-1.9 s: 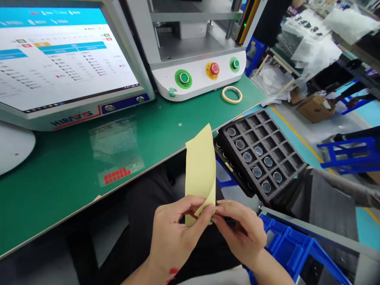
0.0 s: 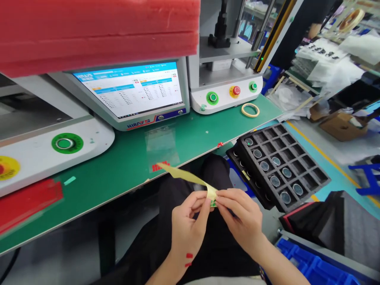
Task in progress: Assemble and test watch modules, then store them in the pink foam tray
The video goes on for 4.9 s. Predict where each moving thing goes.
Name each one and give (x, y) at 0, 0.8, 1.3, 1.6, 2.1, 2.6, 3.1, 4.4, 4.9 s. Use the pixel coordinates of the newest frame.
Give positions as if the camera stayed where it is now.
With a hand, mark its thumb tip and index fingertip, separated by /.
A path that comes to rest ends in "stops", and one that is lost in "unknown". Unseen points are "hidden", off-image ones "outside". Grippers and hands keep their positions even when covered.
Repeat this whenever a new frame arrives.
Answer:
yellow sheet of green dot stickers: (193, 180) (205, 181) (207, 182) (217, 189) (226, 189) (227, 191) (213, 187) (222, 194) (232, 191)
left hand: (213, 199)/(214, 196) (216, 200)/(218, 203) (215, 200)/(217, 200) (218, 200)/(216, 200) (222, 193)/(219, 198) (221, 187)/(220, 198) (211, 195)/(215, 203) (219, 200)/(218, 202) (229, 195)/(225, 197)
right hand: (220, 200)/(215, 201) (226, 207)/(219, 208) (224, 208)/(218, 208) (236, 198)/(232, 200) (258, 154)/(258, 155) (258, 151)/(258, 153) (219, 201)/(215, 201) (261, 167)/(258, 171) (264, 167)/(263, 169)

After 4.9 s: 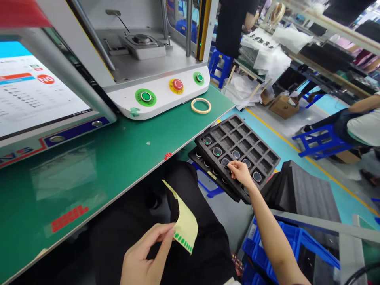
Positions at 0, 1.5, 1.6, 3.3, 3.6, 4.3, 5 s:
yellow sheet of green dot stickers: (184, 219) (149, 242) (147, 244) hidden (176, 220) (144, 255) (158, 237)
left hand: (177, 232)/(176, 231) (150, 252)/(148, 245) (147, 257)/(149, 247) unknown
right hand: (226, 165)/(226, 167) (158, 261)/(144, 272) (159, 255)/(146, 267) (237, 155)/(237, 157) (239, 151)/(239, 152) (156, 274)/outside (167, 264)/(155, 272)

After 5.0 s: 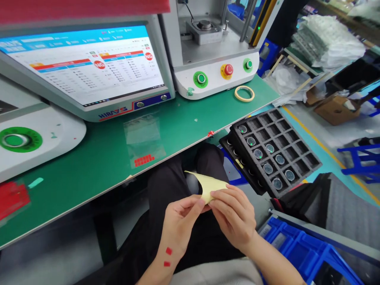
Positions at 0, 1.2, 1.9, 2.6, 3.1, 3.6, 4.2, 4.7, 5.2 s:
yellow sheet of green dot stickers: (208, 185) (212, 188) (196, 190) (207, 197) (207, 188) (193, 188) (179, 182) (186, 178) (207, 183)
left hand: (205, 199)/(211, 198) (203, 191)/(202, 200) (192, 205)/(193, 213) (197, 201)/(191, 197) (197, 189)/(192, 194) (185, 192)/(183, 201) (191, 206)/(192, 209) (193, 200)/(194, 206) (200, 194)/(197, 197)
right hand: (215, 204)/(209, 205) (232, 191)/(232, 190) (203, 214)/(196, 215) (284, 156)/(281, 159) (284, 157)/(284, 158) (209, 204)/(205, 201) (200, 206)/(199, 206) (206, 199)/(207, 201) (241, 186)/(241, 190)

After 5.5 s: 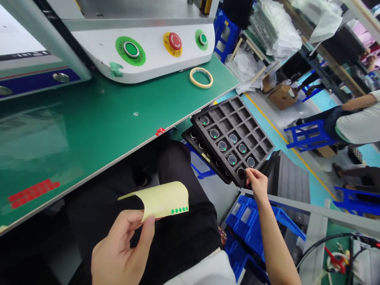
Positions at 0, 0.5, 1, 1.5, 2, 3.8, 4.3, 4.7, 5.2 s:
yellow sheet of green dot stickers: (160, 199) (164, 200) (159, 211) (152, 208) (150, 217) hidden (180, 209) (65, 155) (30, 158)
left hand: (153, 216)/(148, 220) (155, 220)/(149, 226) (133, 237)/(137, 241) (129, 251)/(128, 268) (139, 252)/(134, 277) unknown
right hand: (246, 165)/(244, 171) (244, 173)/(244, 177) (239, 173)/(243, 178) (159, 245)/(151, 250) (168, 240)/(164, 244) (252, 162)/(252, 162) unknown

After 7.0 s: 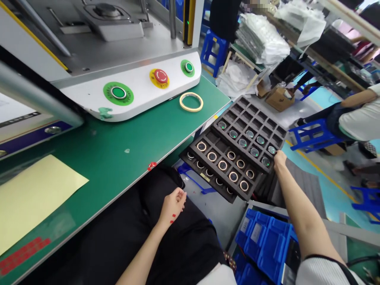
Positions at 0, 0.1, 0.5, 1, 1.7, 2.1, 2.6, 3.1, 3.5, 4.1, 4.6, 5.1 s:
yellow sheet of green dot stickers: (33, 198) (33, 198) (33, 198) (37, 203) (109, 195) (127, 200) (93, 262) (112, 259) (137, 237) (145, 230) (122, 244) (115, 252)
black foam tray of watch modules: hidden (251, 134) (249, 134) (247, 134) (245, 148) stops
left hand: (187, 192)/(184, 198) (187, 194)/(185, 199) (153, 233)/(158, 232) outside outside/(51, 280) outside outside outside outside/(117, 275) (111, 280)/(128, 254) outside/(119, 270) outside/(129, 282)

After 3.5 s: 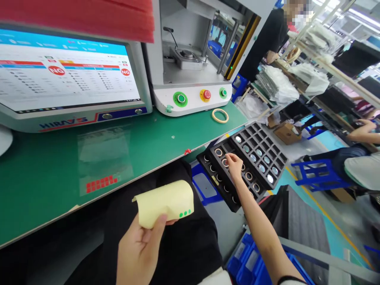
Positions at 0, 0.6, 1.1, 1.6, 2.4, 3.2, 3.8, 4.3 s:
yellow sheet of green dot stickers: (165, 202) (171, 200) (156, 202) (151, 205) (155, 193) (144, 193) (135, 221) (147, 218)
left hand: (165, 211)/(164, 209) (171, 202)/(171, 200) (164, 213)/(166, 207) (167, 224)/(172, 217) (166, 213)/(166, 211) (159, 221)/(167, 227) (157, 239)/(157, 265) (163, 233)/(165, 256)
right hand: (224, 152)/(223, 153) (220, 149)/(221, 150) (179, 217)/(173, 215) (184, 219)/(180, 225) (228, 164)/(228, 164) (182, 218)/(179, 214) (177, 225)/(179, 230) (221, 176)/(221, 179)

